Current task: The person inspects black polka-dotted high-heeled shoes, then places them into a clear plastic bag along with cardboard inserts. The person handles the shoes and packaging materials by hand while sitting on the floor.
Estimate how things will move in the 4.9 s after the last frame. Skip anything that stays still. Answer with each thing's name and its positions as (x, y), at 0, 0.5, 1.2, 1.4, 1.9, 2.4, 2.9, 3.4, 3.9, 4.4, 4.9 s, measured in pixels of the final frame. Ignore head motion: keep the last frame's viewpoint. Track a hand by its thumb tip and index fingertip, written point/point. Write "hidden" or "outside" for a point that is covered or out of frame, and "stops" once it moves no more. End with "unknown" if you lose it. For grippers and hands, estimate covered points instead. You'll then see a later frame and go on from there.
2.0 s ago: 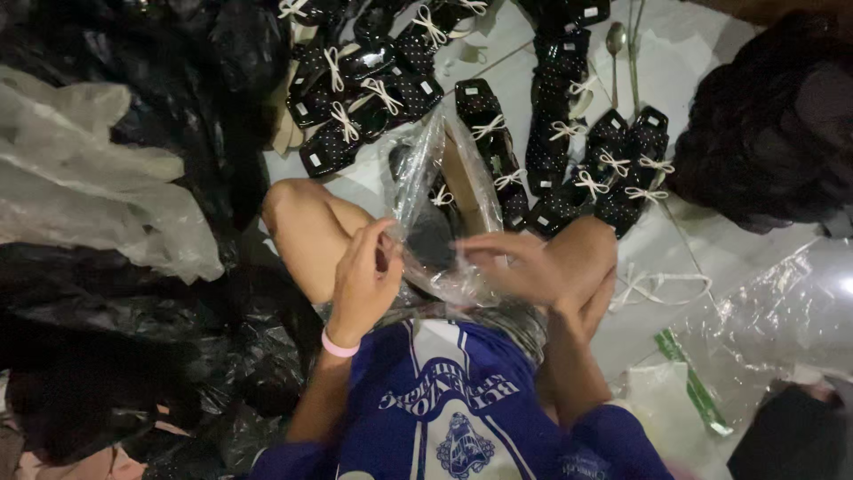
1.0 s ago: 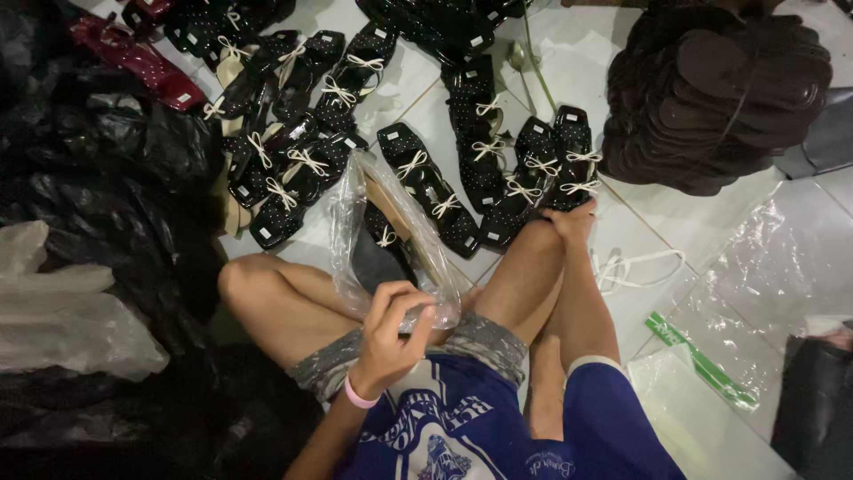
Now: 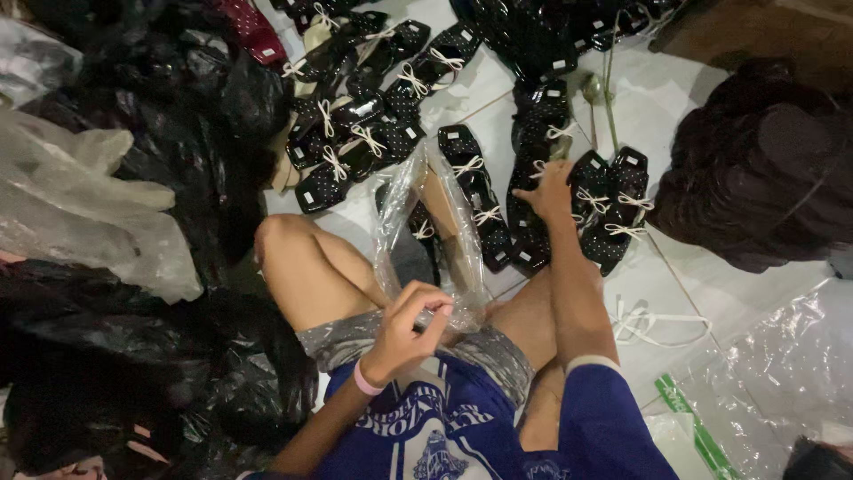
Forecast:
clear plastic bag: (426, 233) (270, 306) (270, 306) (270, 306) (270, 306) (270, 306) (270, 306) (270, 306) (270, 306) (320, 242) (313, 220)
brown cardboard insert: (443, 213) (418, 243) (418, 243) (418, 243) (418, 243) (418, 243) (418, 243) (418, 243) (418, 243) (418, 243) (406, 208)
black polka-dot shoe with white bow: (542, 140) (629, 162) (366, 200) (397, 193) (397, 194) (410, 209) (414, 217) (409, 217) (488, 226) (475, 259) hidden
black polka-dot shoe with white bow: (532, 227) (557, 231) (454, 301) (458, 300) (590, 263) (480, 210) (446, 224) (452, 229) (524, 250) (454, 284) (441, 238)
left hand: (445, 308)/(446, 300) (504, 315)/(469, 247) (394, 225)/(437, 215) (373, 231)/(434, 185) (392, 214)/(408, 202) (413, 237)/(406, 200) (448, 287)/(431, 224) (442, 293)/(433, 237) (392, 270)/(369, 226) (386, 262)/(378, 213) (424, 287)/(430, 254)
right hand: (513, 192)/(549, 162) (567, 241)/(629, 192) (584, 311)/(567, 268) (500, 329)/(463, 314) (562, 360)/(568, 333) (465, 291)/(491, 248) (438, 308)/(461, 256) (457, 295)/(489, 236) (520, 312)/(530, 263) (468, 314)/(509, 262) (448, 254)/(450, 244)

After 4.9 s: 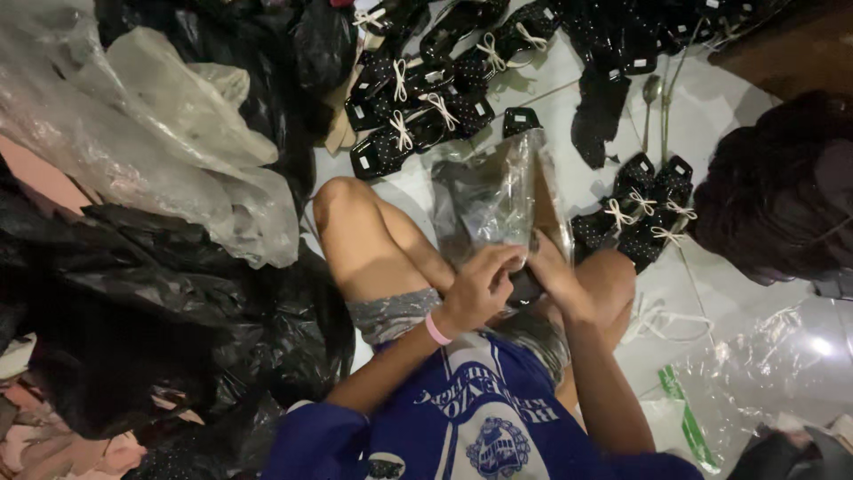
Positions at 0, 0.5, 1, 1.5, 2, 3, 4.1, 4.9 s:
clear plastic bag: (500, 207) (494, 208) (498, 210) (481, 223) (495, 233) (503, 236) (564, 233) (526, 235)
brown cardboard insert: (544, 200) (544, 200) (528, 197) (501, 209) (512, 225) (521, 230) (562, 221) hidden
black polka-dot shoe with white bow: (500, 227) (479, 206) (476, 222) (476, 238) hidden hidden hidden hidden
black polka-dot shoe with white bow: (634, 187) (634, 187) (634, 187) (634, 187) (634, 187) (634, 187) (642, 184) (552, 175)
black polka-dot shoe with white bow: (597, 227) (597, 227) (597, 227) (597, 227) (597, 227) (597, 227) (605, 223) (649, 375)
left hand: (508, 277)/(526, 246) (433, 192)/(423, 190) (422, 193)/(436, 182) (422, 192)/(440, 183) (436, 210)/(432, 198) (450, 209)/(443, 187) (535, 266)/(536, 257) (555, 198)/(561, 184)
right hand: (514, 244)/(510, 234) (507, 248)/(497, 223) (538, 233)/(543, 207) (504, 199)/(500, 190) (491, 230)/(489, 220) (521, 252)/(520, 243) (628, 219)/(633, 210) (643, 356)/(663, 315)

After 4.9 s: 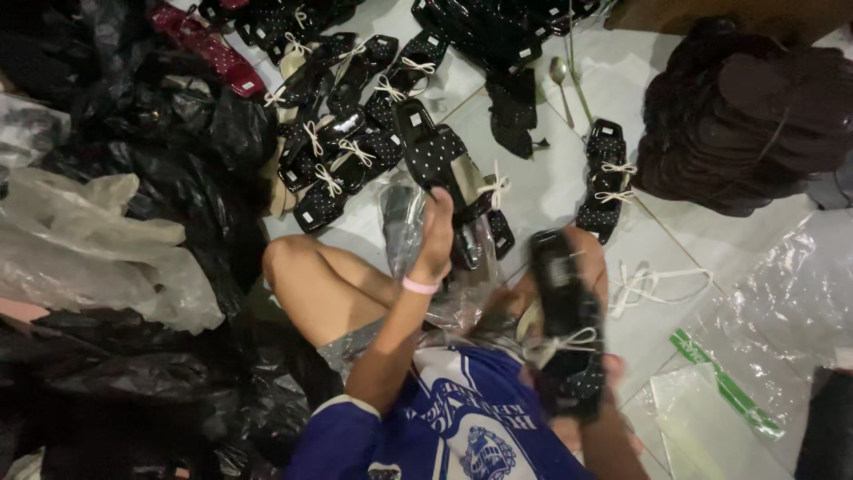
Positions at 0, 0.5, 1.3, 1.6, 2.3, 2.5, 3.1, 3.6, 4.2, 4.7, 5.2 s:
black polka-dot shoe with white bow: (440, 173) (448, 186) (458, 210) (447, 217) (449, 223) (446, 213) (452, 210) (441, 219) (443, 226) (443, 227) (470, 232)
black polka-dot shoe with white bow: (566, 327) (505, 205) (495, 221) (482, 231) (497, 245) (488, 234) (491, 240) (485, 243) (474, 239) (469, 239) (489, 269)
left hand: (439, 193)/(452, 179) (457, 228)/(439, 186) (485, 270)/(451, 195) (487, 276)/(455, 210) (468, 254)/(438, 209) (448, 237)/(423, 202) (448, 243)/(430, 198) (440, 241)/(416, 205) (464, 264)/(428, 202) (482, 280)/(452, 221) (483, 292)/(459, 222)
right hand: (571, 312)/(587, 266) (497, 267)/(521, 202) (495, 270)/(511, 207) (499, 267)/(498, 223) (518, 269)/(535, 217) (490, 298)/(511, 230) (489, 292)/(514, 223) (489, 301)/(512, 228) (476, 298)/(502, 227) (474, 298)/(494, 233) (499, 271)/(497, 231)

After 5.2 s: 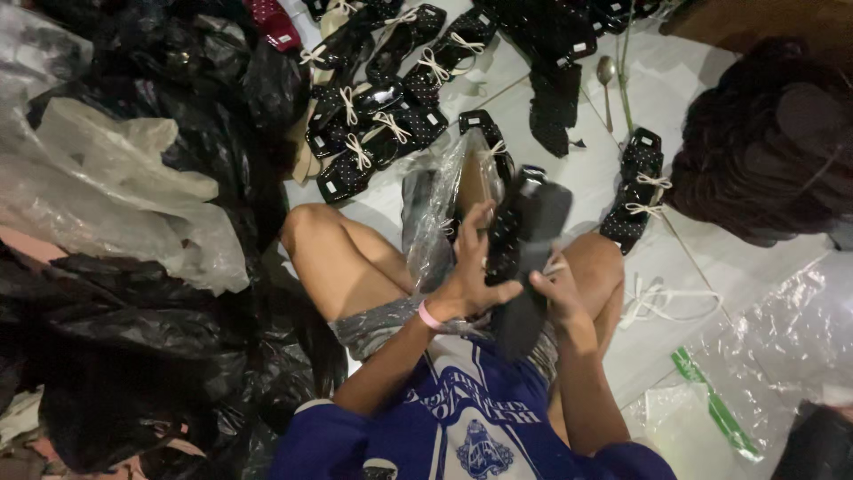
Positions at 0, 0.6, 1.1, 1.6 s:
clear plastic bag: (446, 220) (447, 221) (468, 214) (464, 220)
brown cardboard insert: (473, 184) (476, 165) (509, 155) (515, 158)
black polka-dot shoe with white bow: (509, 227) (491, 190) (493, 232) (494, 224)
black polka-dot shoe with white bow: (530, 269) (498, 239) (516, 258) (516, 252)
left hand: (520, 291)/(507, 216) (413, 201)/(406, 194) (486, 222)/(461, 189) (464, 227)/(464, 226)
right hand: (535, 271)/(534, 229) (502, 246)/(539, 208) (519, 248)/(511, 242) (520, 237)/(520, 216)

